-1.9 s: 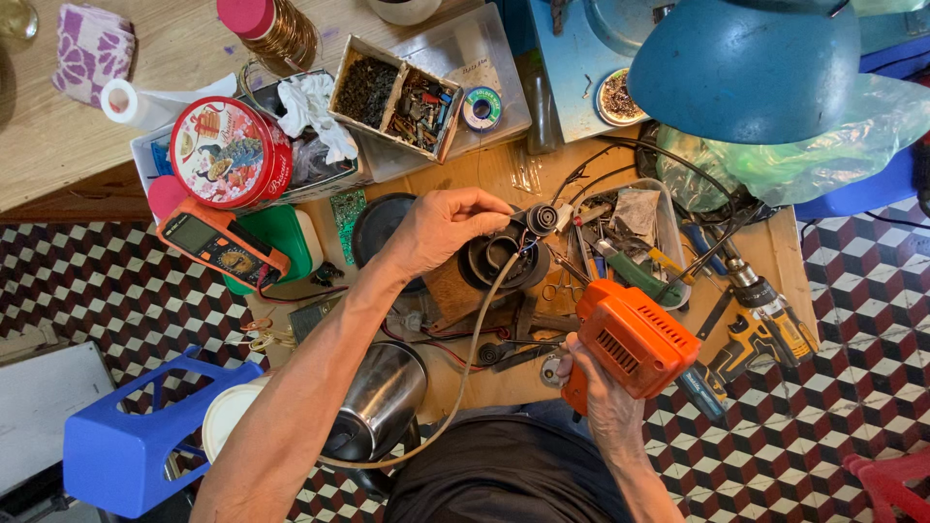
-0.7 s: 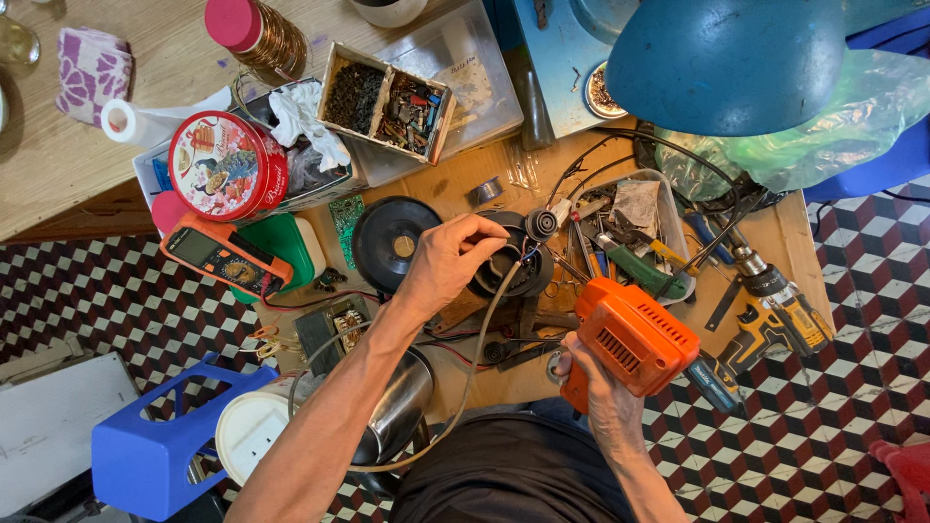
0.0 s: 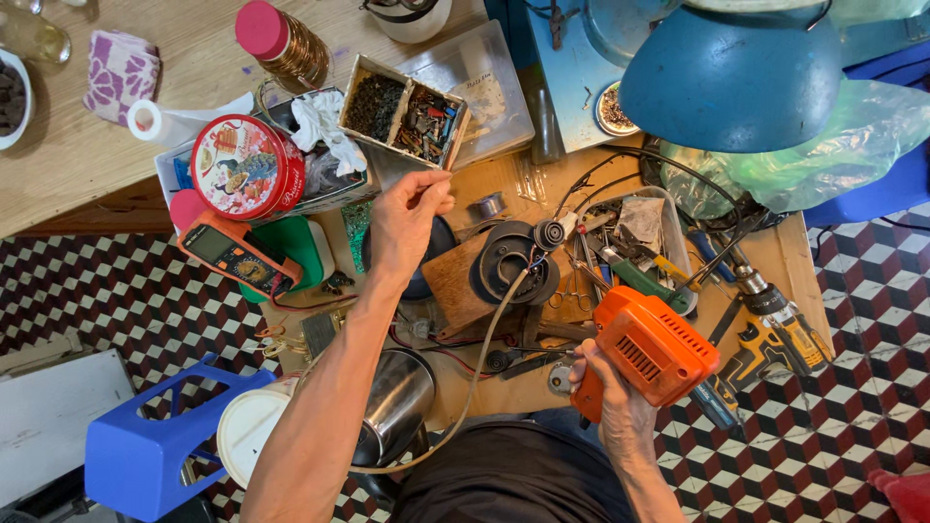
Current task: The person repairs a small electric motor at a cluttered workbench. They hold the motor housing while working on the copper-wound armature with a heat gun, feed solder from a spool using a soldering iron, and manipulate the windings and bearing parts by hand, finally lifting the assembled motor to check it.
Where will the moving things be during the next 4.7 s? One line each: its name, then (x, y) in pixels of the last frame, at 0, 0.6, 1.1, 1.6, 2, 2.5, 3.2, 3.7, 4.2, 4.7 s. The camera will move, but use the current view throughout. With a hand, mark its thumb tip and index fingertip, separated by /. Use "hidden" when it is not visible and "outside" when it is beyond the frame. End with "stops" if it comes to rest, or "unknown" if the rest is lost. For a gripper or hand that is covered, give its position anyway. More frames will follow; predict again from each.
orange soldering gun: (650, 344) (653, 342) (654, 343) (665, 345) (668, 349) (668, 349) (665, 348) (656, 351) (640, 349) (633, 342)
solder spool with green label: (487, 208) (379, 236) (407, 306) (445, 299) (445, 297) (439, 261) (433, 279) (444, 280) (452, 281) (452, 281)
left hand: (444, 187)/(447, 177) (313, 231)/(316, 206) (366, 347)/(376, 319) (434, 237)/(442, 223) (459, 242)/(467, 229) (384, 267)/(393, 249) (410, 306)/(418, 280) (497, 285)/(502, 281) (523, 266)/(519, 263) (528, 259)/(522, 254)

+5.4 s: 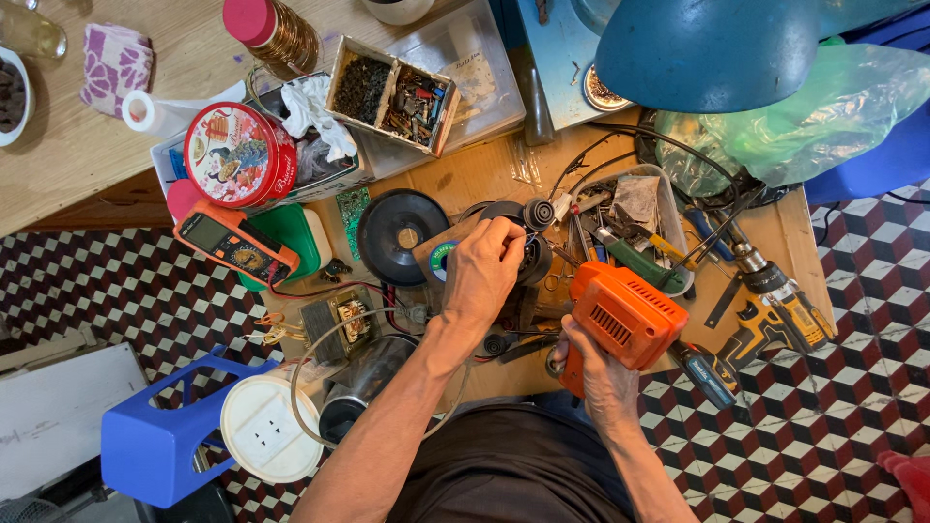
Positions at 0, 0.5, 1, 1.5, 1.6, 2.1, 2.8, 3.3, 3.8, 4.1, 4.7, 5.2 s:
orange soldering gun: (623, 315) (621, 314) (622, 314) (622, 314) (622, 314) (622, 313) (621, 313) (620, 312) (621, 320) (623, 323) (664, 351) (687, 375)
left hand: (520, 240)/(515, 236) (522, 240)/(514, 237) (523, 239)/(515, 238) (523, 239)/(515, 237) (523, 240)/(516, 239) (523, 238)/(516, 239) (524, 238)/(520, 240) (530, 236)/(521, 236) (466, 228)/(453, 208) (458, 230)/(437, 205) (442, 221)/(421, 196) (517, 287)/(503, 265)
right hand: (570, 324)/(571, 316) (568, 324)/(568, 316) (569, 322)/(570, 316) (569, 322)/(570, 316) (568, 323)/(570, 315) (569, 321)/(570, 317) (567, 323)/(569, 317) (567, 321)/(568, 313) (567, 330)/(570, 326) (567, 333)/(569, 329) (605, 358)/(610, 346) (621, 377)/(626, 351)

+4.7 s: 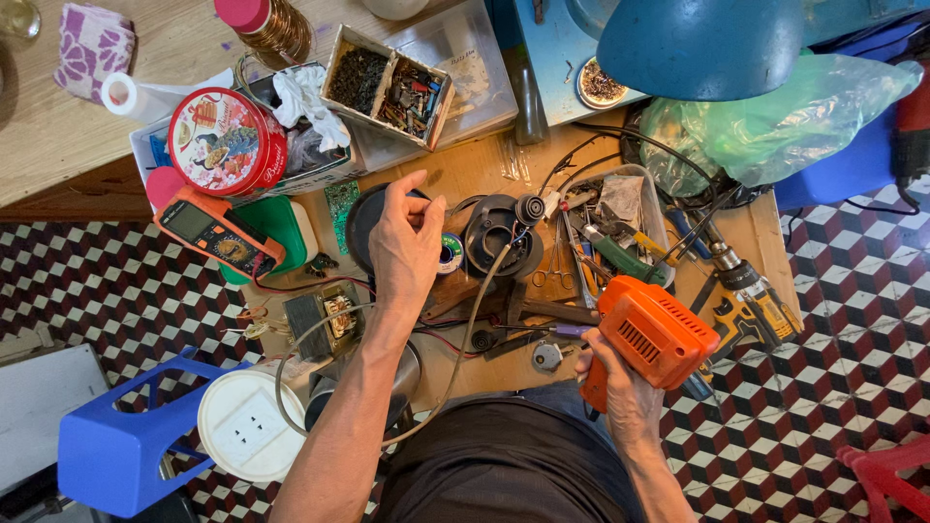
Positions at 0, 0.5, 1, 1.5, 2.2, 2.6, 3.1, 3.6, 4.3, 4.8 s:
orange soldering gun: (651, 331) (673, 354) (645, 303) (636, 292) (633, 290) (633, 289) (629, 287) (641, 300) (826, 346) (856, 245)
round black connector with grey cord: (530, 209) (530, 209) (529, 203) (521, 197) (518, 195) (517, 194) (513, 192) (517, 199) (526, 195) (512, 188)
left hand: (440, 201)/(421, 176) (513, 266)/(500, 244) (516, 240)/(507, 242) (511, 236)/(503, 239) (513, 232)/(508, 237) (510, 231)/(506, 235) (505, 228)/(501, 232) (519, 235)/(508, 241) (526, 239)/(511, 242) (521, 234)/(504, 234)
right hand: (596, 339)/(600, 329) (611, 355)/(616, 332) (588, 317)/(584, 312) (581, 308)/(580, 304) (579, 307)/(577, 304) (576, 307)/(576, 302) (576, 308)/(574, 302) (585, 313)/(584, 306) (811, 377)/(865, 360) (854, 274)/(908, 251)

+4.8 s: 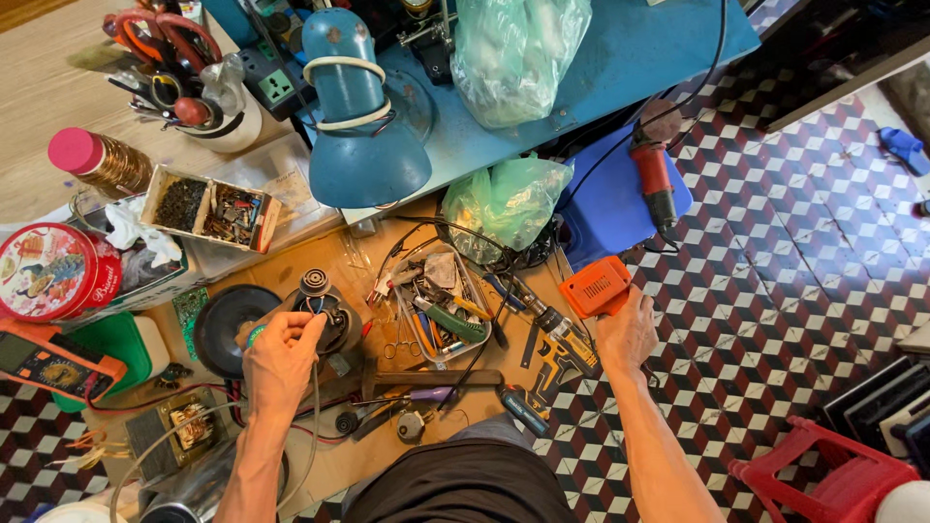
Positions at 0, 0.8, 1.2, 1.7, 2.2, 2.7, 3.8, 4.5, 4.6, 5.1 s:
orange soldering gun: (597, 288) (552, 277) (563, 279) (451, 285) (425, 286) stops
solder spool with green label: (256, 337) (256, 337) (256, 337) (256, 337) (256, 337) (256, 337) (235, 305) (288, 176) (273, 179) (261, 185)
round black connector with grey cord: (314, 282) (326, 298) (312, 301) (306, 302) (305, 304) (322, 294) (384, 273) (386, 304) (376, 301) (373, 301)
left hand: (322, 319)/(312, 321) (337, 334)/(329, 337) (326, 339)/(318, 341) (313, 342)/(309, 341) (308, 351)/(312, 343) (308, 354)/(317, 342) (248, 318)/(229, 284) (303, 183)/(272, 161) (289, 190)/(256, 157) (305, 297)/(294, 283)
right hand: (606, 309)/(631, 286) (561, 293)/(578, 255) (566, 305)/(589, 272) (441, 306)/(475, 292) (410, 312)/(440, 298) (326, 383)/(323, 364) (395, 358)/(392, 349) (386, 389)/(383, 382) (376, 383)/(373, 378) (375, 381)/(372, 373)

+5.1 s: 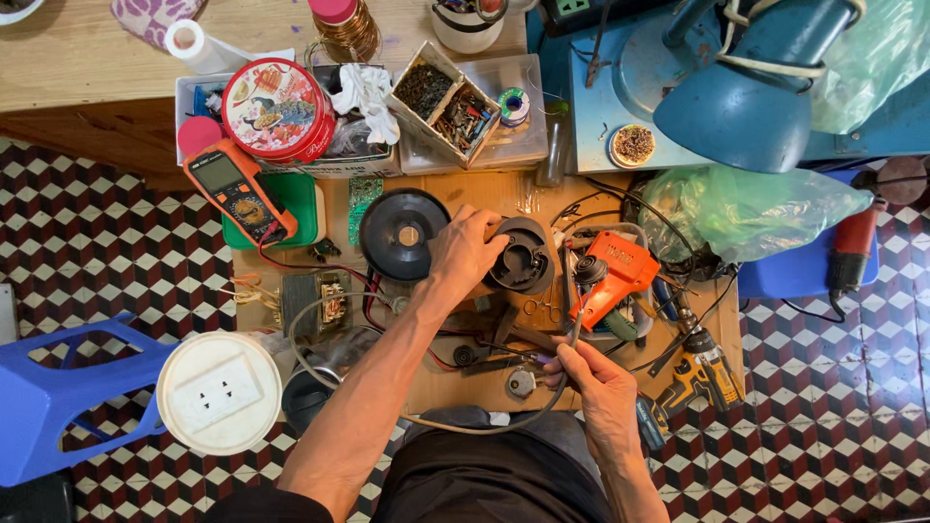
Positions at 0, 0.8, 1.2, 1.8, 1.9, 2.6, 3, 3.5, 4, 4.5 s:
round black connector with grey cord: (589, 270) (589, 262) (592, 272) (591, 273) (591, 275) (589, 266) (592, 268) (590, 266) (568, 241) (511, 244)
black plastic housing: (517, 256) (483, 219) (504, 250) (512, 250) (506, 254) (509, 249) (511, 258) (514, 258) (498, 251) (493, 251)
left hand: (506, 237)/(495, 218) (476, 257)/(472, 234) (519, 292)/(493, 241) (536, 294)/(514, 221) (532, 294)/(512, 224) (528, 307)/(494, 207) (516, 309)/(485, 223) (502, 301)/(515, 249) (477, 239)/(480, 245) (465, 248)/(460, 233)
right hand: (568, 351)/(556, 339) (569, 341)/(555, 331) (572, 346)/(558, 335) (570, 350)/(557, 338) (570, 349)/(556, 338) (568, 344)/(555, 333) (569, 342)/(556, 331) (568, 340)/(557, 330) (558, 330)/(554, 313) (532, 325)/(530, 311)

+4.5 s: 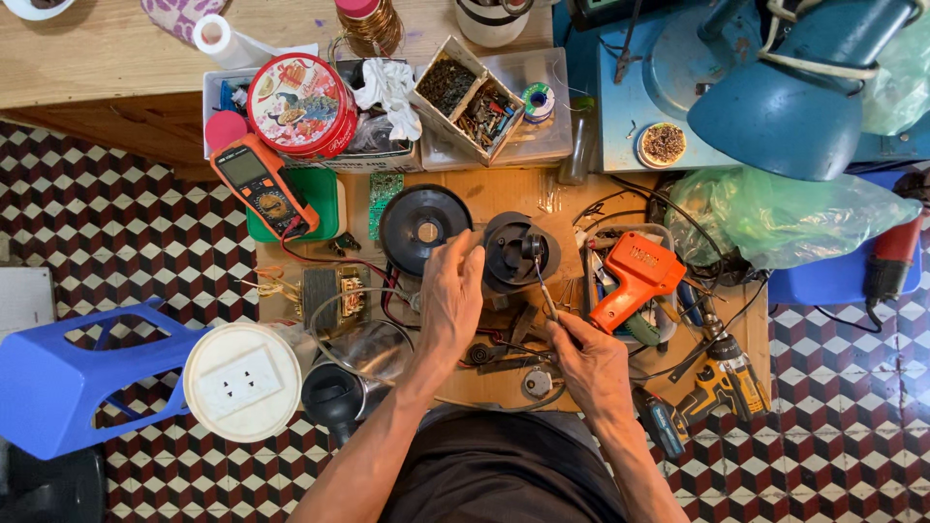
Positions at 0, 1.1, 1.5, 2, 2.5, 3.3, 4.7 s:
round black connector with grey cord: (532, 245) (538, 250) (526, 243) (517, 254) stops
left hand: (485, 250)/(480, 234) (638, 484)/(703, 492) (491, 258)/(496, 224) (514, 269)/(515, 231) (519, 271)/(514, 238) (518, 273)/(510, 245) (517, 261)/(511, 243)
right hand: (551, 330)/(550, 314) (556, 333)/(548, 322) (547, 325)/(534, 316) (541, 322)/(527, 321) (554, 314)/(548, 307) (557, 305)/(546, 303) (559, 301)/(557, 298)

